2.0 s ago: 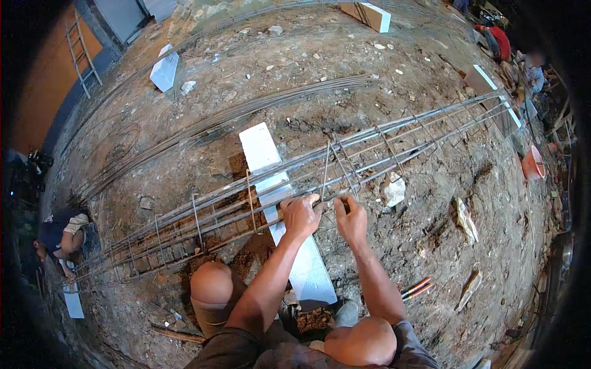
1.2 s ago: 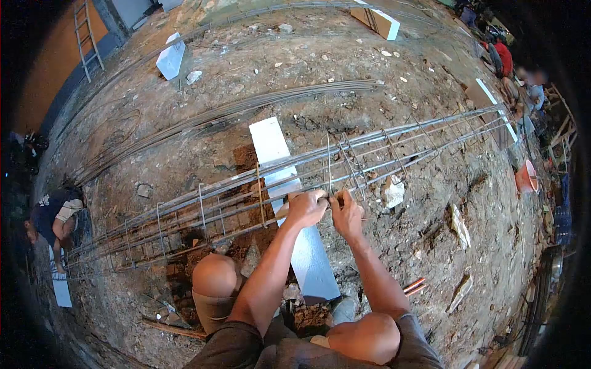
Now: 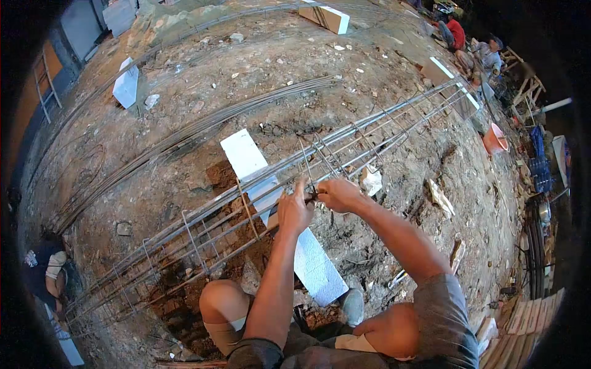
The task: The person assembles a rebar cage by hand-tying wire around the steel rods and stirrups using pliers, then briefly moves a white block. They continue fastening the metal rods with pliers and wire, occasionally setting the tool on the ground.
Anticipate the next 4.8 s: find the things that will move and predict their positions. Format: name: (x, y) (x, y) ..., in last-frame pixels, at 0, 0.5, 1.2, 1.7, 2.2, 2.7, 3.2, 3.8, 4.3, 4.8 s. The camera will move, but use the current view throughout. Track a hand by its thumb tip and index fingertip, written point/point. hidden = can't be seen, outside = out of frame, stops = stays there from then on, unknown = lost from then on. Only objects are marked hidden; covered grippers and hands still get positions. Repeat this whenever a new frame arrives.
orange-handled pliers: (400, 277) (400, 277) (400, 277) (400, 277) (417, 262) (420, 291) hidden hidden (455, 209) (498, 211)
left hand: (311, 204)/(306, 177) (313, 202)/(312, 182) (315, 199)/(316, 186) (317, 205)/(315, 188) stops
right hand: (320, 198)/(324, 196) (336, 198)/(335, 193) (371, 251)/(379, 250) (396, 270)/(406, 272) (418, 249)/(418, 253) (410, 304)/(422, 299) (401, 295)/(406, 297) (399, 306)/(402, 309) (448, 226)/(448, 220) (503, 223)/(502, 202)

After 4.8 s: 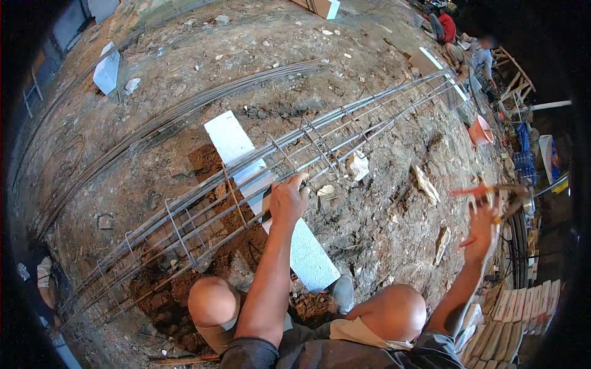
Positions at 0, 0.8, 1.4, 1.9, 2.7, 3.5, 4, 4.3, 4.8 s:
orange-handled pliers: (494, 201) (473, 226) (339, 183) (335, 188) (333, 201) (334, 209) (341, 192) (331, 208) (338, 197)
right hand: (495, 212)/(494, 192) (475, 229)/(466, 225) (359, 188)/(351, 181) (358, 196)/(347, 178) (337, 210)/(348, 215) (344, 214)/(339, 235) (362, 207)/(365, 194) (334, 228)/(345, 231) (353, 214)/(359, 199)

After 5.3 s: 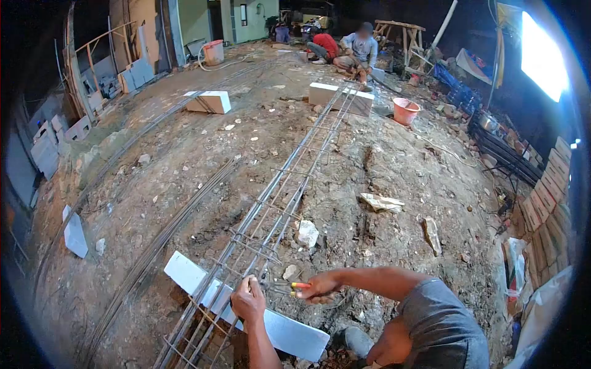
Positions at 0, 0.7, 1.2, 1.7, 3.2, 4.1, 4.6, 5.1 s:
orange-handled pliers: (289, 287) (280, 282) (282, 291) (276, 291) (289, 283) (377, 257) stops
left hand: (252, 278)/(250, 277) (256, 279)/(250, 278) (258, 280)/(252, 280) (261, 280)/(253, 281) (257, 268)/(254, 279) (281, 262)/(264, 252) (283, 261)/(261, 257) (266, 253)/(260, 259)
right hand: (299, 296)/(309, 298) (305, 284)/(302, 272) (305, 306)/(316, 299) (310, 301)/(310, 294) (305, 299)/(306, 288) (382, 267)/(383, 266) (383, 262)/(383, 261) (287, 241)/(291, 240)

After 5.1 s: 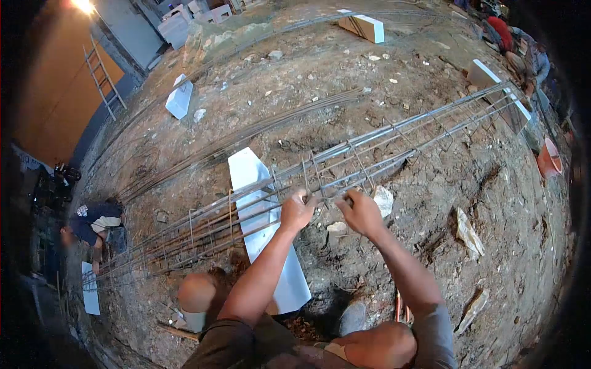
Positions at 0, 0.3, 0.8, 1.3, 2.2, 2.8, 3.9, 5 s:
rectangular steel stirrup: (319, 179) (322, 169) (378, 154) (383, 152) stops
thin tie wire: hidden hidden hidden (425, 248) (355, 243) (345, 206) (326, 186) (344, 195)
left hand: (317, 198)/(309, 199) (323, 206)/(312, 204) (335, 199)/(327, 200) (338, 200)/(328, 193) (344, 198)/(332, 191) (346, 199)/(323, 194) (326, 201)/(323, 198) (338, 195)/(330, 195)
right hand: (339, 201)/(346, 203) (322, 180)/(327, 180) (383, 160)/(384, 162) (429, 260)/(414, 237) (350, 238)/(349, 239) (341, 211)/(340, 212) (327, 183)/(331, 182) (350, 191)/(348, 195)

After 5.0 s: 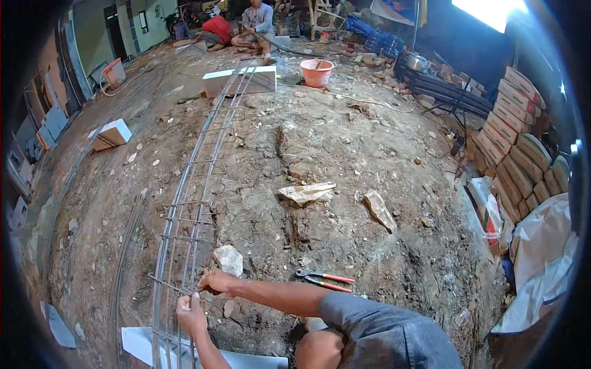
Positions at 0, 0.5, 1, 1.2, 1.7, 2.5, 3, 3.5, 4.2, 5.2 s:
left hand: (195, 295)/(192, 300) (192, 293)/(196, 299) (195, 292)/(198, 293) (195, 291)/(198, 294) (196, 291)/(198, 292) (194, 293)/(196, 291) stops
right hand: (197, 283)/(200, 287) (193, 286)/(196, 288) (201, 286)/(202, 287) (195, 276)/(200, 275) (187, 283)/(192, 277) (197, 290)/(198, 291) (199, 293)/(200, 289) (197, 291)/(201, 286) (202, 290)/(208, 288) (337, 287)/(336, 275)

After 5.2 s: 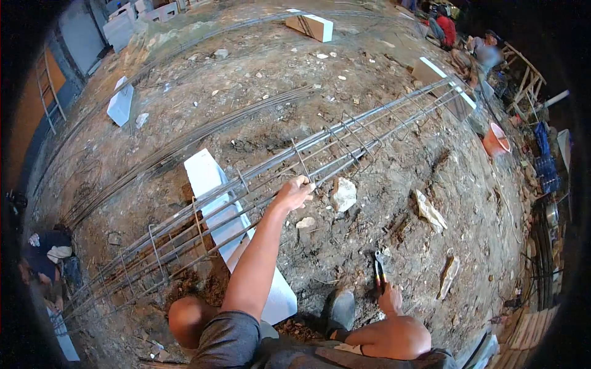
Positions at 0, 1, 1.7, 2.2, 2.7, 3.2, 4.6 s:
orange-handled pliers: (380, 273) (330, 197) (326, 182) (335, 173) (331, 211) (334, 212) (339, 201)
right hand: (381, 291)/(389, 283) (372, 216)/(355, 191) (370, 180)/(367, 171) (358, 176)/(364, 169) (345, 235)/(349, 227) (363, 217)/(367, 212) (347, 232)/(362, 222)

